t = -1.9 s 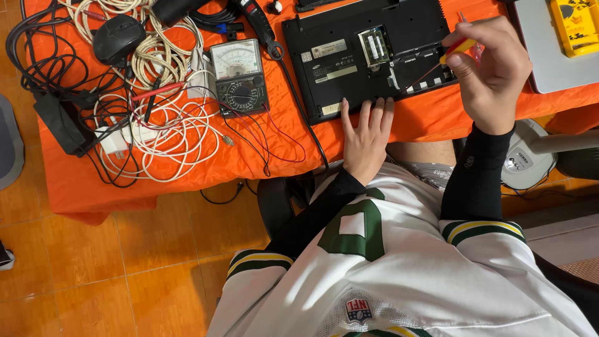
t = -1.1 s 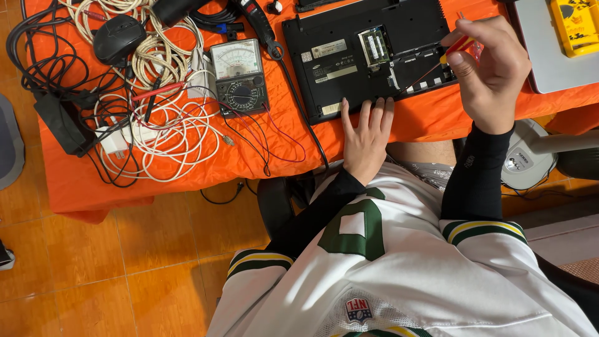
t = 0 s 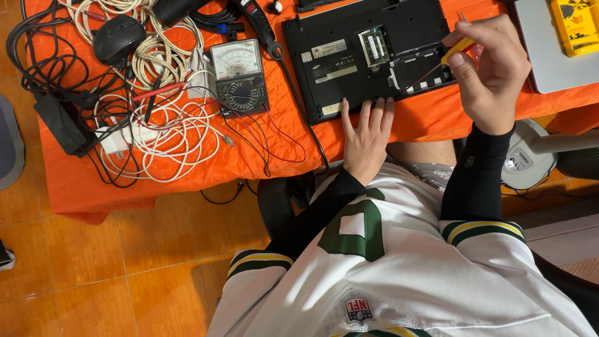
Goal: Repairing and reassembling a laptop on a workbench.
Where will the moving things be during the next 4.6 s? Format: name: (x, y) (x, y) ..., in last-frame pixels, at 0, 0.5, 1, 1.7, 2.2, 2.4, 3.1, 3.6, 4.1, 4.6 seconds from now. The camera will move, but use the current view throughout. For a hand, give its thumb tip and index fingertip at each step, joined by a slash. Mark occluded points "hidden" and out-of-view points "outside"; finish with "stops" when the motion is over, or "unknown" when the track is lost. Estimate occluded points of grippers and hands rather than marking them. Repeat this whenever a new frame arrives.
right hand: (446, 53)/(459, 27) (445, 56)/(458, 30) (443, 57)/(458, 29) (439, 60)/(453, 36) (445, 57)/(459, 24) (435, 62)/(454, 39) (444, 61)/(458, 33) (438, 59)/(454, 40) (439, 61)/(457, 30) (446, 53)/(460, 24)

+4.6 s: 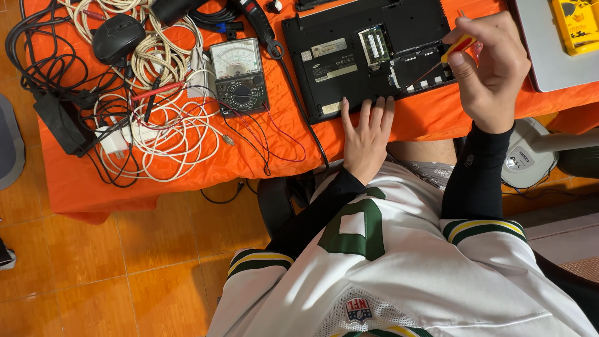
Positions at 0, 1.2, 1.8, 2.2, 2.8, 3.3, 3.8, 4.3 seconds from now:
right hand: (446, 53)/(460, 23) (442, 59)/(457, 37) (444, 58)/(457, 35) stops

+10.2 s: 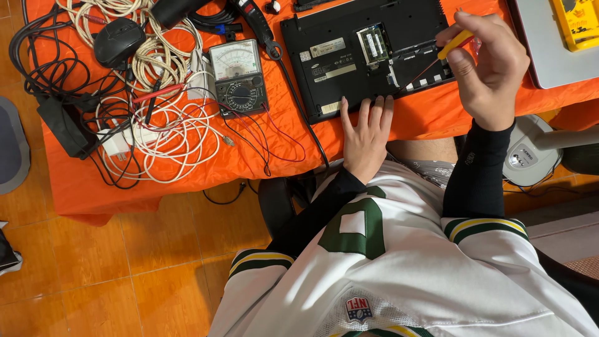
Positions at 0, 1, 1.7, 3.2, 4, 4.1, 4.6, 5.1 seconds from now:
yellow and red screwdriver: (446, 51) (448, 52) (444, 47) (423, 78) (418, 82) (418, 82) (415, 85) (417, 80)
right hand: (444, 49)/(456, 17) (448, 51)/(461, 25) (458, 55)/(462, 51) (409, 77)/(410, 74) (402, 87)/(413, 86) (402, 87)/(413, 85) (403, 87)/(418, 86) (406, 87)/(411, 85)

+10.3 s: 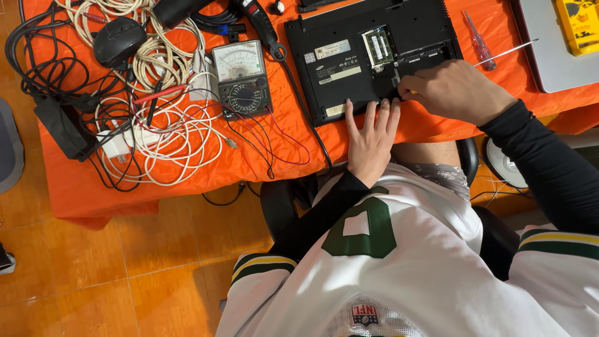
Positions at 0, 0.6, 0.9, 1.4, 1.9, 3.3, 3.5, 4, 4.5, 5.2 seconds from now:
yellow and red screwdriver: (415, 92) (417, 90) (441, 78) outside hidden outside outside outside (585, 12) hidden
left hand: (381, 132)/(395, 101) (380, 133)/(394, 101) (376, 133)/(397, 99) (377, 139)/(404, 103) (396, 115)/(416, 88) (400, 113)/(412, 87) (414, 103)/(425, 76) outside/(477, 37) outside/(436, 46) (277, 64)/(272, 62)
right hand: (411, 97)/(408, 89) (413, 96)/(409, 86) (429, 88)/(430, 76) (576, 36)/(582, 40) outside (594, 15)/outside (592, 15)/(598, 16) outside (577, 11)/(581, 12) (588, 40)/(589, 36)

